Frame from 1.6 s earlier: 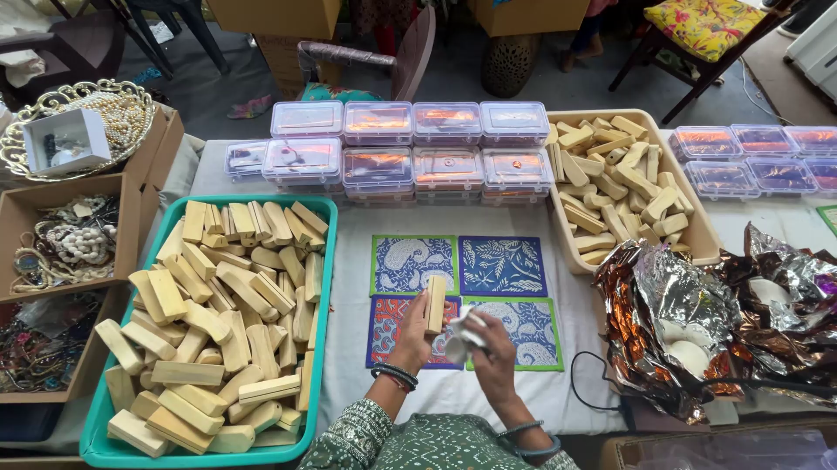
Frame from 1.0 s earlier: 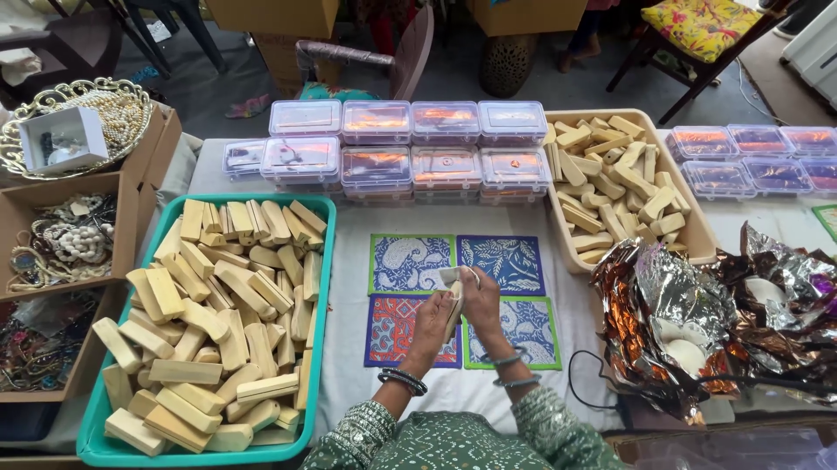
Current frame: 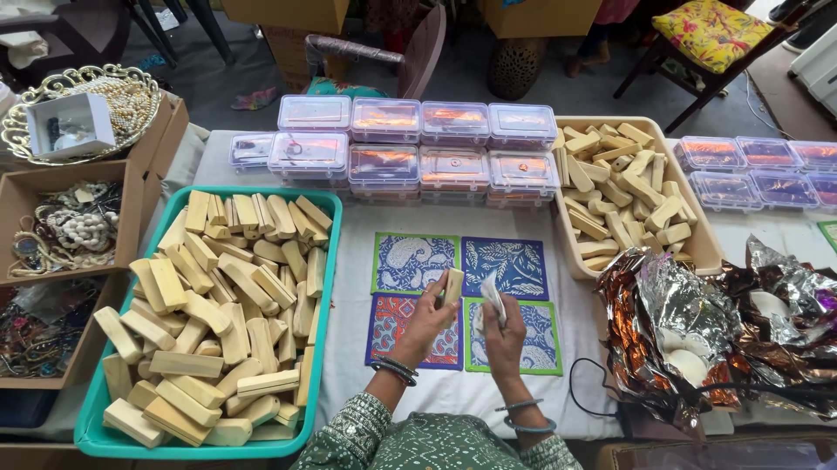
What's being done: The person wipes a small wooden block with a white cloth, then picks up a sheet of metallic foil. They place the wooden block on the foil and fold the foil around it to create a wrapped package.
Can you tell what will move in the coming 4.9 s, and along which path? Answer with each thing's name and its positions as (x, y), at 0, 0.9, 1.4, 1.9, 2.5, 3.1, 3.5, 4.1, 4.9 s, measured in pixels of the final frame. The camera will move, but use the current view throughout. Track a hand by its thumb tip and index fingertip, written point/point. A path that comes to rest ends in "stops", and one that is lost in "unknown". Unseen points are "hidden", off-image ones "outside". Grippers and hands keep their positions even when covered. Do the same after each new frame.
small white cloth: (492, 296) (448, 295) (444, 272) (461, 288) (462, 276) (486, 288) (478, 303) (458, 296) (497, 284)
left hand: (459, 302)/(449, 271) (425, 276)/(453, 276) (421, 274)/(449, 268) (428, 275)/(443, 273) (444, 275)/(457, 269) (441, 277)/(434, 267) (463, 299)/(454, 275) (460, 308)/(450, 279) (436, 290)/(447, 296)
right hand: (483, 303)/(484, 293) (449, 314)/(453, 284) (450, 296)/(445, 271) (465, 307)/(461, 283) (462, 279)/(462, 272) (486, 286)/(489, 271) (474, 301)/(484, 282) (462, 312)/(456, 288) (499, 292)/(496, 274)

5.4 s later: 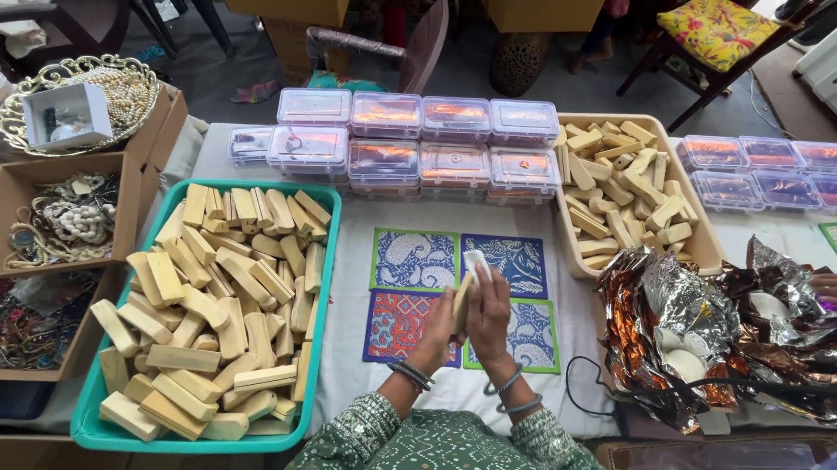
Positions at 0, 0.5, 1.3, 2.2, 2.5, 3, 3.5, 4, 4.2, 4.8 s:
grooved pale wooden block: (462, 303) (447, 303) (461, 291) (446, 287) (452, 289) (443, 288) (446, 284) (466, 292) (469, 291) (459, 318)
small white cloth: (476, 266) (455, 295) (491, 303) (478, 290) (447, 295) (491, 286) (464, 283) (486, 281) (479, 286) (478, 310)
left hand: (447, 288)/(468, 302) (437, 282)/(455, 287) (457, 297)/(457, 278) (449, 296)/(439, 282) (451, 304)/(444, 281) (436, 295)/(436, 284) (439, 291)/(446, 283) (469, 313)/(461, 286) (466, 317)/(457, 279) (458, 305)/(448, 283)
right hand: (473, 285)/(476, 265) (459, 317)/(454, 298) (495, 296)/(491, 289) (483, 301)/(480, 280) (456, 317)/(447, 293) (499, 293)/(496, 273) (466, 306)/(465, 279) (492, 278)/(491, 272) (475, 290)/(473, 281) (470, 302)/(460, 307)

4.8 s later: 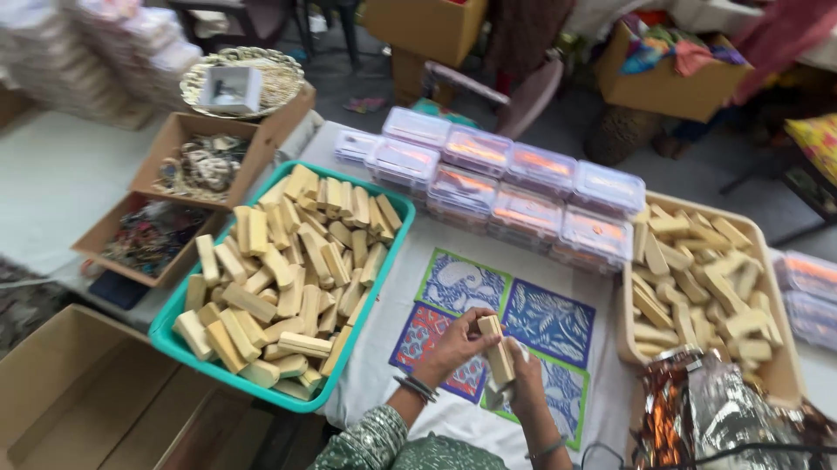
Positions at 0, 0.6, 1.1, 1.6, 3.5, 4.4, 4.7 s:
grooved pale wooden block: (496, 350) (511, 383) (543, 404) (502, 352) (436, 322) stops
curved pale wooden block: (233, 265) (233, 265) (233, 265) (233, 265) (330, 284) (501, 309) (503, 317)
small white cloth: (515, 352) (512, 352) (521, 347) (530, 395) (571, 394) (476, 323) (533, 313)
left hand: (498, 337)/(495, 315) (511, 361)/(497, 338) (514, 388)/(514, 367) (486, 360)/(479, 346) (344, 297)/(333, 290) (486, 335)/(478, 320) (493, 322)/(480, 293)
right hand: (510, 341)/(499, 344) (510, 367)/(506, 347) (533, 338)/(514, 334) (541, 385)/(530, 385) (580, 397)/(587, 382) (493, 334)/(484, 316) (534, 323)/(529, 305)

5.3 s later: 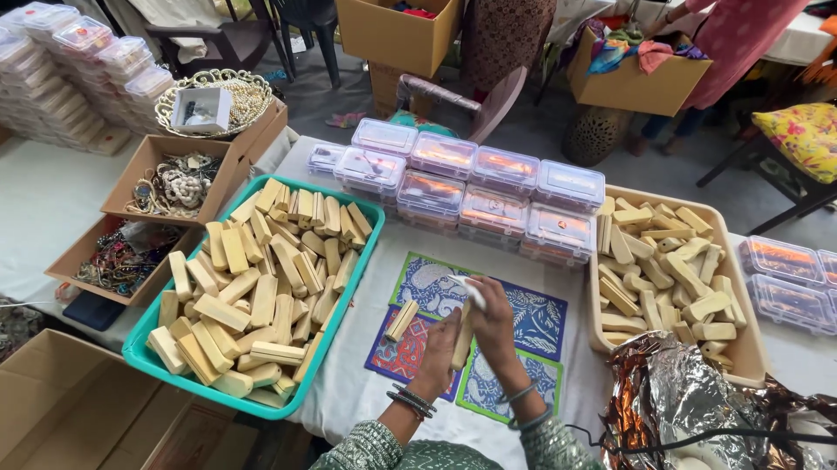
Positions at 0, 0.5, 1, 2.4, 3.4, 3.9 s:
curved pale wooden block: (464, 334) (447, 319) (456, 340) (448, 302) (459, 305) (472, 333)
small white cloth: (469, 290) (448, 342) (462, 292) (458, 331) (476, 348) (490, 309)
left hand: (455, 313)/(467, 326) (434, 313)/(445, 314) (451, 312)/(467, 324) (445, 304)/(433, 286) (436, 319)/(450, 324) (460, 331)/(473, 347)
right hand: (473, 301)/(468, 280) (462, 366)/(449, 333) (475, 293)/(467, 292) (449, 336)/(459, 313) (488, 368)/(477, 335) (474, 308)/(485, 300)

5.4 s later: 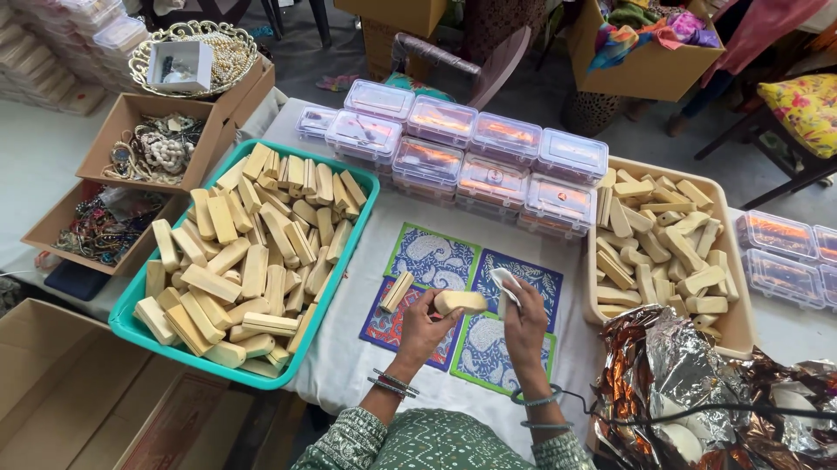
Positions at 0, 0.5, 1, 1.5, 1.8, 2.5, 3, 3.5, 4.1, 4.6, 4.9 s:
curved pale wooden block: (460, 302) (451, 310) (457, 313) (444, 320) (445, 322) (451, 320) (451, 305) (448, 320) (442, 305) (452, 335) (475, 322)
small white cloth: (505, 286) (463, 301) (475, 295) (491, 307) (457, 303) (491, 319) (438, 326) (467, 285) (457, 340) (467, 303) (502, 297)
left hand: (462, 312)/(452, 294) (463, 313)/(459, 295) (462, 302)/(471, 295) (435, 292)/(452, 300) (441, 292)/(459, 296) (447, 301)/(461, 300) (428, 303)/(450, 306) (446, 296)/(458, 306) (424, 292)/(443, 303) (447, 306)/(464, 315) (480, 330)/(471, 335)
right hand: (511, 300)/(505, 281) (460, 313)/(458, 293) (463, 301)/(470, 276) (486, 316)/(488, 296) (456, 326)/(456, 295) (497, 323)/(505, 301) (442, 339)/(438, 311) (471, 281)/(460, 278) (444, 341)/(452, 339) (459, 312)/(460, 292) (495, 289)/(493, 288)

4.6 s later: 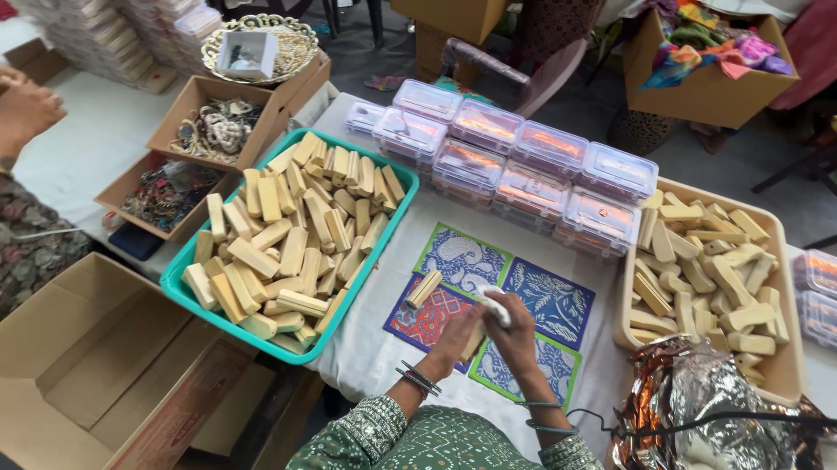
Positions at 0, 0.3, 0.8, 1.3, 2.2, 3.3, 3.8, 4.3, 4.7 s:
curved pale wooden block: (473, 338) (498, 328) (469, 305) (442, 315) (443, 295) (421, 307) stops
small white cloth: (493, 305) (527, 305) (473, 332) (489, 353) (523, 363) (558, 357) (568, 371) (578, 386) (588, 400)
left hand: (472, 307)/(489, 318) (503, 335)/(493, 339) (455, 302)/(467, 308) (445, 324)/(435, 312) (434, 307)/(432, 280) (414, 344)/(397, 315) (406, 339)/(405, 314) (398, 338)/(397, 311) (417, 338)/(411, 308)
right hand: (484, 313)/(487, 294) (522, 296)/(520, 296) (461, 341)/(470, 316) (477, 350)/(478, 352) (517, 354)/(530, 353) (547, 363)/(559, 350) unknown

